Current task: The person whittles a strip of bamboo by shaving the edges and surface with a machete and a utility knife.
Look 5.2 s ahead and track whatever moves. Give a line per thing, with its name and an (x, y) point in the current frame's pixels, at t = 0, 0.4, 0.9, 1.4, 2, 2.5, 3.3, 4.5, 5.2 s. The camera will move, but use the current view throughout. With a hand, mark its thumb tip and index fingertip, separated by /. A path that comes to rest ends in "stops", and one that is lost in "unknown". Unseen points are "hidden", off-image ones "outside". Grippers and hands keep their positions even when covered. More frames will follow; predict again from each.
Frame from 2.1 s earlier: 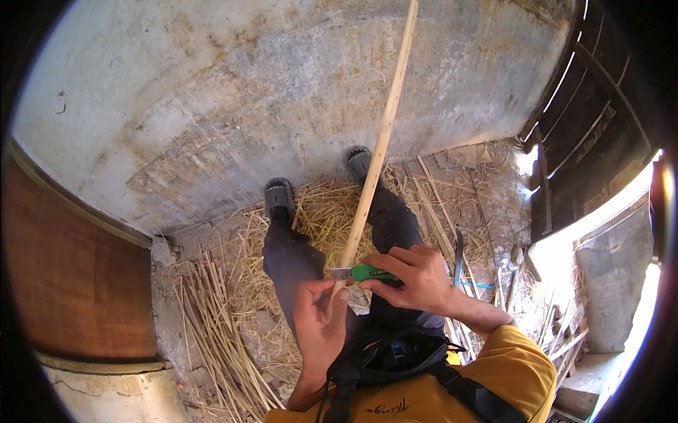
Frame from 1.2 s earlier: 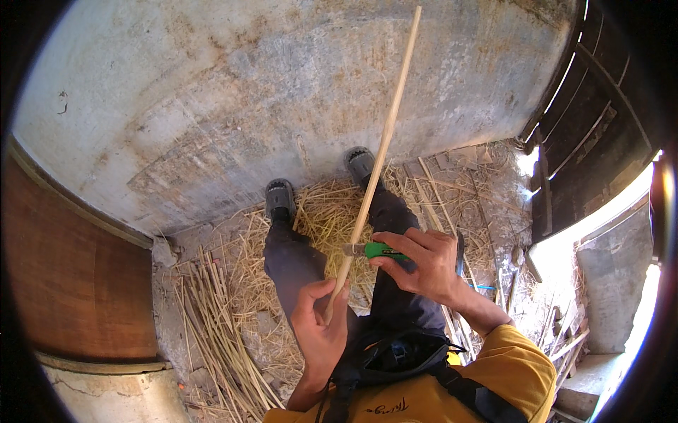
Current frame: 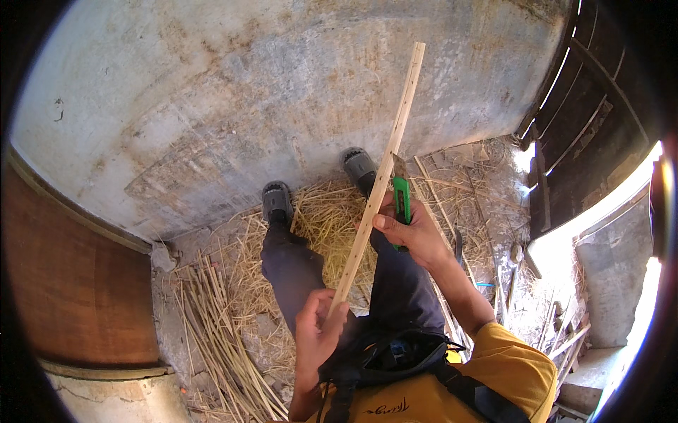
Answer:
long flat bamboo strip: (380, 185) (389, 185) (384, 178) (376, 189) (381, 191) (385, 193) (349, 203) (363, 182) (365, 186)
green utility knife: (402, 196) (409, 196) (410, 200) (410, 202) (403, 204) (405, 206) (444, 186) (379, 244) (393, 210)
left hand: (343, 304)/(339, 297) (342, 307)/(355, 296) (345, 298)/(356, 294) (342, 300)/(356, 300) (343, 301)/(357, 304) (342, 300)/(354, 304) (325, 298)/(340, 310) (329, 311)/(339, 329) (332, 313)/(338, 334)
right hand: (375, 218)/(370, 214) (376, 219)/(375, 209) (384, 217)/(377, 218) (377, 222)/(372, 219) (379, 223)/(373, 224) (383, 220)/(379, 221) (415, 192)/(409, 188) (379, 256)/(382, 229) (391, 223)/(396, 198)

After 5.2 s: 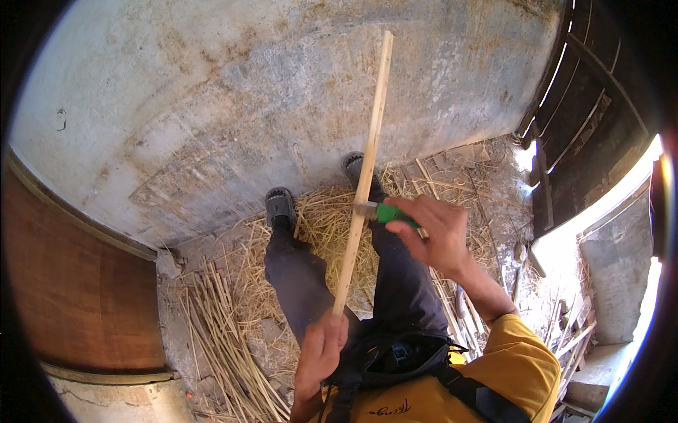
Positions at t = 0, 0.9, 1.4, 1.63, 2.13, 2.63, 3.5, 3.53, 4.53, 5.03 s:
long flat bamboo strip: (363, 190) (372, 212) (366, 216) (357, 212) (361, 212) (359, 208) (357, 204) (357, 204) (345, 244) (337, 247)
green utility knife: (390, 214) (400, 180) (390, 211) (389, 219) (390, 223) (378, 242) (375, 246) (375, 245) (394, 151) (383, 154)
left hand: (333, 316)/(339, 337) (334, 318)/(339, 333) (350, 291)/(357, 285) (347, 287)/(355, 284) (343, 285)/(354, 277) (338, 285)/(344, 269) (341, 289)/(334, 273) (340, 289)/(333, 273) (333, 306)/(325, 290) (326, 303)/(321, 288)
right hand: (388, 226)/(392, 201) (370, 198)/(360, 186) (364, 228)/(346, 216) (384, 233)/(379, 207) (380, 238)/(384, 218) (372, 256)/(378, 233) (373, 258)/(377, 234) (373, 258)/(376, 234) (391, 159)/(396, 146) (380, 162)/(385, 149)

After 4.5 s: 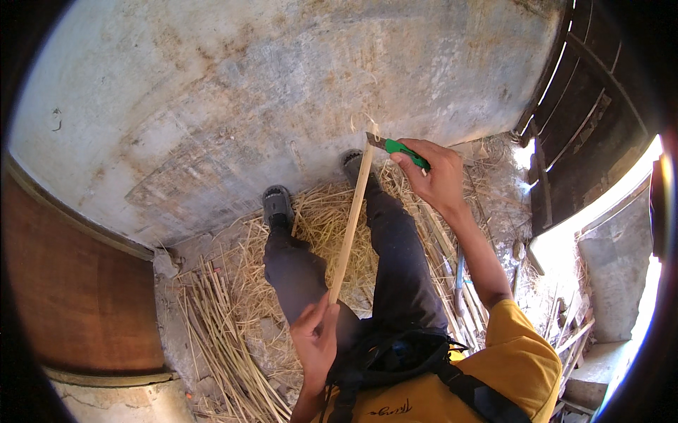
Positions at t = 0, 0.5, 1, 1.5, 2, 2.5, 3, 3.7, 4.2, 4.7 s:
long flat bamboo strip: (346, 243) (338, 247) (342, 252) (326, 246) (358, 246) (384, 216) (385, 208) (352, 190) (352, 168) (356, 178)
green utility knife: (397, 149) (385, 152) (385, 152) (424, 145) (401, 169) (450, 135) (459, 129) (383, 211) (359, 264) (382, 220)
left hand: (334, 306)/(326, 290) (327, 304)/(321, 288) (329, 311)/(325, 297) (317, 304)/(331, 297) (338, 293)/(353, 287) (339, 327)/(332, 299) (317, 333)/(322, 336) (321, 314)/(331, 314) (335, 300)/(345, 300) (326, 303)/(347, 310)
right hand: (394, 158)/(399, 144) (382, 160)/(387, 147) (381, 159)/(385, 145) (424, 145)/(434, 134) (379, 177)/(367, 178) (424, 131)/(414, 137) (438, 119)/(429, 117) (382, 218)/(384, 206) (360, 275)/(364, 254) (372, 237)/(381, 218)

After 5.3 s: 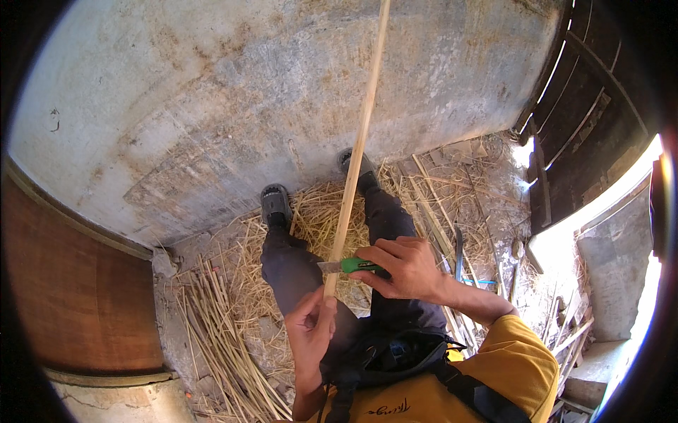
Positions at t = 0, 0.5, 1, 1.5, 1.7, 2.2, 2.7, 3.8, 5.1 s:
long flat bamboo strip: (354, 169) (354, 169) (368, 182) (341, 169) (345, 168) (345, 169) (338, 168) (332, 167) (379, 184)
green utility knife: (356, 264) (361, 264) (401, 159) (355, 274) (358, 273) (358, 265) (352, 254) (350, 243) (417, 146)
left hand: (332, 301)/(329, 284) (336, 299)/(342, 285) (339, 313)/(344, 304) (331, 299)/(334, 286) (334, 298)/(336, 285) (335, 301)/(335, 287) (329, 303)/(327, 290) (323, 312)/(321, 299) (338, 325)/(357, 321)
right hand: (356, 277)/(363, 256) (363, 274)/(368, 254) (391, 176)/(399, 162) (355, 284)/(362, 263) (357, 284)/(363, 263) (358, 275)/(365, 254) (354, 267)/(359, 244) (352, 245)/(359, 225) (394, 147)/(380, 143)

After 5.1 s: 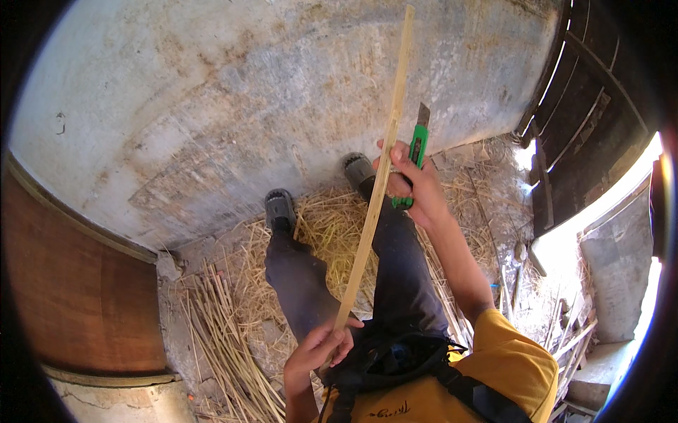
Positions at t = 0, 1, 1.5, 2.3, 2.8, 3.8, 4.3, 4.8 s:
long flat bamboo strip: (379, 188) (361, 183) (360, 174) (346, 171) (362, 173) (362, 181) (392, 189) (375, 192)
green utility knife: (416, 151) (396, 173) (374, 234) (366, 261) (387, 207) (395, 160) (429, 117) (413, 150)
left hand: (340, 327)/(359, 323) (340, 305)/(358, 321) (338, 302)/(352, 317) (339, 301)/(350, 318) (345, 315)/(349, 335) (342, 327)/(344, 342) (343, 339)/(336, 343) (349, 324)/(345, 325)
right hand: (393, 152)/(380, 148) (361, 198)/(357, 174) (369, 245)/(369, 220) (365, 276)/(364, 249) (378, 224)/(383, 201) (390, 169)/(392, 155) (425, 100)/(408, 108) (385, 158)/(384, 147)

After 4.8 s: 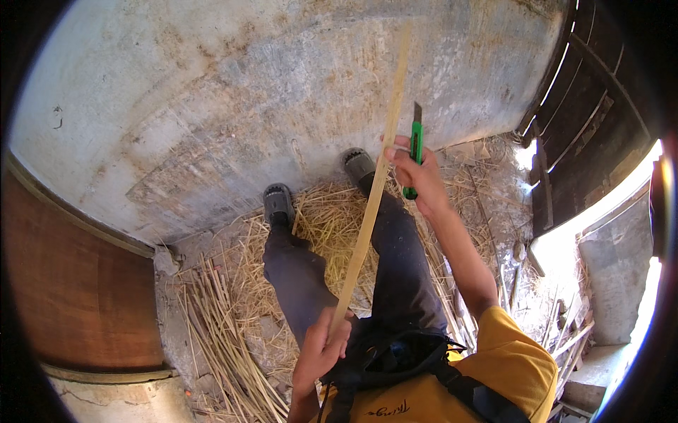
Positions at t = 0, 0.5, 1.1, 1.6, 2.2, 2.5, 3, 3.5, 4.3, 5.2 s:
long flat bamboo strip: (377, 188) (351, 178) (349, 170) (354, 172) (342, 169) (346, 170) (382, 179) (369, 170) (354, 168) (363, 167)
green utility knife: (416, 146) (384, 217) (357, 289) (373, 247) (360, 280) (367, 254) (403, 185) (393, 196) (372, 231) (370, 247)
left hand: (348, 322)/(344, 323) (356, 322)/(339, 326) (363, 319)/(353, 311) (356, 320)/(344, 330) (356, 309)/(346, 310) (358, 318)/(344, 323) (349, 334)/(342, 342) (342, 318)/(333, 305) (332, 289)/(333, 292) (338, 300)/(336, 305)
right hand: (388, 154)/(387, 143) (379, 227)/(377, 211) (356, 299)/(356, 278) (367, 261)/(372, 239) (359, 291)/(361, 271) (365, 265)/(368, 244) (397, 184)/(382, 178) (359, 217)/(357, 204) (364, 244)/(366, 225) (364, 260)/(370, 238)

